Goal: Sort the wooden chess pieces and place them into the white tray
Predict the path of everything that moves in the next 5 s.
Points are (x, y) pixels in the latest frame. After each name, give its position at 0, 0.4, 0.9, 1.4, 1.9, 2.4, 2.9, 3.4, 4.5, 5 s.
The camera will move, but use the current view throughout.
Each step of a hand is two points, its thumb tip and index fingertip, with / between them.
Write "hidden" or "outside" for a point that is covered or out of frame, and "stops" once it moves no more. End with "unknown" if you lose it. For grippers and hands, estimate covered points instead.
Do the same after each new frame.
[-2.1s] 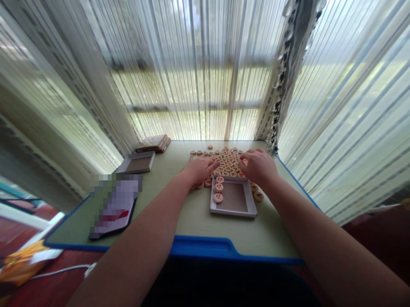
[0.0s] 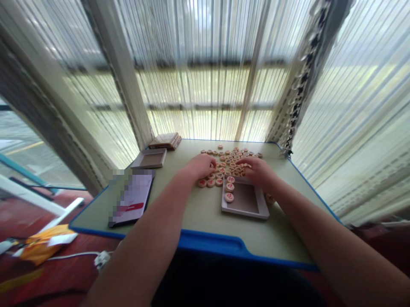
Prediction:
left hand: (214, 170)/(215, 168) (207, 151)/(204, 148) (202, 145)/(207, 149) (207, 157)/(213, 156) (213, 159)/(217, 159) (213, 158)/(217, 157) (216, 159)/(218, 158) (211, 153)/(214, 153) stops
right hand: (245, 167)/(235, 165) (262, 153)/(261, 148) (255, 163)/(255, 161) (262, 161)/(258, 154) (259, 161)/(256, 158) (261, 160)/(260, 154) (249, 143)/(245, 139) (244, 150)/(244, 149) (220, 160)/(214, 154) (218, 167)/(215, 166)

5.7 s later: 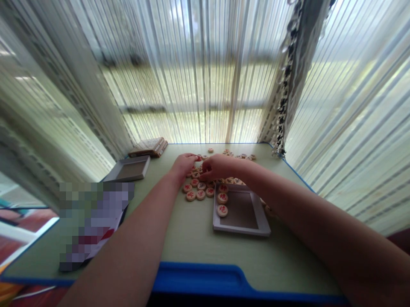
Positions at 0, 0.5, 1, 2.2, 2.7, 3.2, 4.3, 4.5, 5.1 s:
round wooden chess piece with red character: (187, 188) (187, 189) (194, 183) (242, 201) (237, 205) (223, 217) (221, 217) (221, 217) hidden
left hand: (199, 158)/(202, 159) (191, 154)/(194, 152) (189, 153)/(192, 152) (208, 165)/(209, 167) (210, 166)/(210, 169) (212, 167)/(212, 170) (213, 166)/(211, 169) (212, 165)/(210, 168) (211, 175)/(210, 178)
right hand: (202, 179)/(205, 176) (194, 191)/(188, 188) (195, 189)/(191, 187) (245, 206)/(240, 204) (239, 205)/(239, 202) (225, 218)/(226, 211) (223, 218)/(221, 212) (223, 216)/(222, 211) (226, 215)/(225, 207)

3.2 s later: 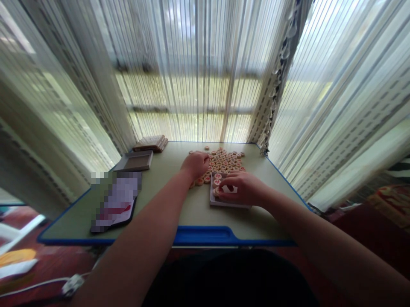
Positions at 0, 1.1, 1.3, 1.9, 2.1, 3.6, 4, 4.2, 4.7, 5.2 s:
round wooden chess piece with red character: (207, 179) (207, 179) (207, 179) (207, 179) (207, 179) (216, 165) (221, 162) (219, 162) (226, 166) (229, 165)
left hand: (209, 159)/(209, 162) (210, 158)/(208, 162) (209, 157)/(207, 161) (208, 165)/(207, 168) (207, 180)/(207, 178) (219, 168)/(214, 164) (225, 166)/(221, 161) (225, 165)/(223, 157) (230, 168)/(229, 164) (231, 163)/(229, 160)
right hand: (220, 194)/(220, 191) (218, 194)/(216, 192) (218, 193)/(217, 191) (220, 193)/(219, 189) (223, 186)/(223, 184) (229, 172)/(227, 169) (228, 172)/(224, 166) (227, 173)/(224, 166) (228, 169)/(228, 165) (229, 168)/(230, 163)

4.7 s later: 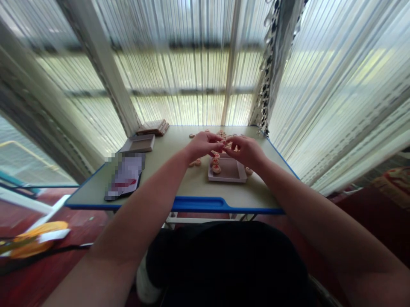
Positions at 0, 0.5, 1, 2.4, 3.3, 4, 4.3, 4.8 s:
round wooden chess piece with red character: (223, 145) (225, 144) (227, 165) (221, 176) (217, 175) stops
left hand: (226, 147)/(226, 143) (227, 141)/(226, 140) (211, 148)/(210, 152) (210, 155)/(214, 155) (211, 154)/(210, 158) stops
right hand: (225, 148)/(225, 145) (226, 147)/(226, 142) (227, 166)/(228, 163) (225, 175)/(224, 175) (221, 170)/(225, 170) (219, 170)/(223, 170) (226, 158)/(228, 158) (229, 159)/(225, 160)

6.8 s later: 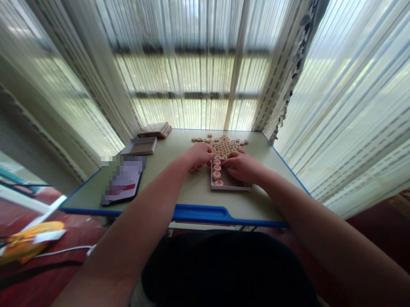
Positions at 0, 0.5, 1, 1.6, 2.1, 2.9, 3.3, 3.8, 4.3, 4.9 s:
left hand: (213, 158)/(211, 164) (213, 158)/(211, 164) (208, 146)/(206, 149) (200, 148)/(206, 144) (211, 151)/(212, 150) (208, 153)/(208, 153) (210, 150)/(208, 151) (210, 149)/(212, 150) (211, 150)/(217, 148) (210, 148)/(216, 145)
right hand: (228, 169)/(222, 168) (226, 182)/(222, 187) (235, 152)/(231, 152) (244, 154)/(240, 152) (243, 154)/(240, 152) (242, 154)/(240, 153) (240, 156)/(239, 155) (241, 156)/(238, 155) (246, 153)/(245, 151) (253, 151)/(250, 150)

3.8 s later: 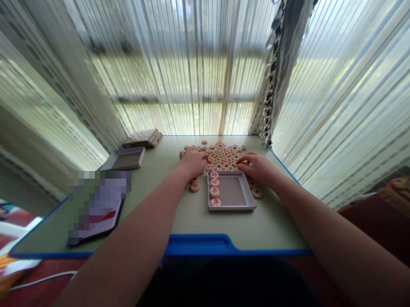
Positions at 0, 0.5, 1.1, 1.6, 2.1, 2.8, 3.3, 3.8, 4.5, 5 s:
left hand: (206, 158)/(208, 159) (207, 160)/(214, 156) (205, 158)/(212, 153) (200, 158)/(207, 150) (207, 164)/(216, 160) (192, 162)/(190, 155) (193, 172)/(194, 170) (178, 171)/(181, 162) (185, 165)/(183, 165) (198, 193)/(183, 194)
right hand: (240, 166)/(237, 164) (246, 161)/(244, 159) (252, 159)/(249, 157) (245, 160)/(245, 161) (242, 160)/(240, 157) (242, 160)/(236, 156) (233, 174)/(228, 173) (232, 171)/(229, 172) (248, 171)/(244, 165) (250, 172)/(247, 168)

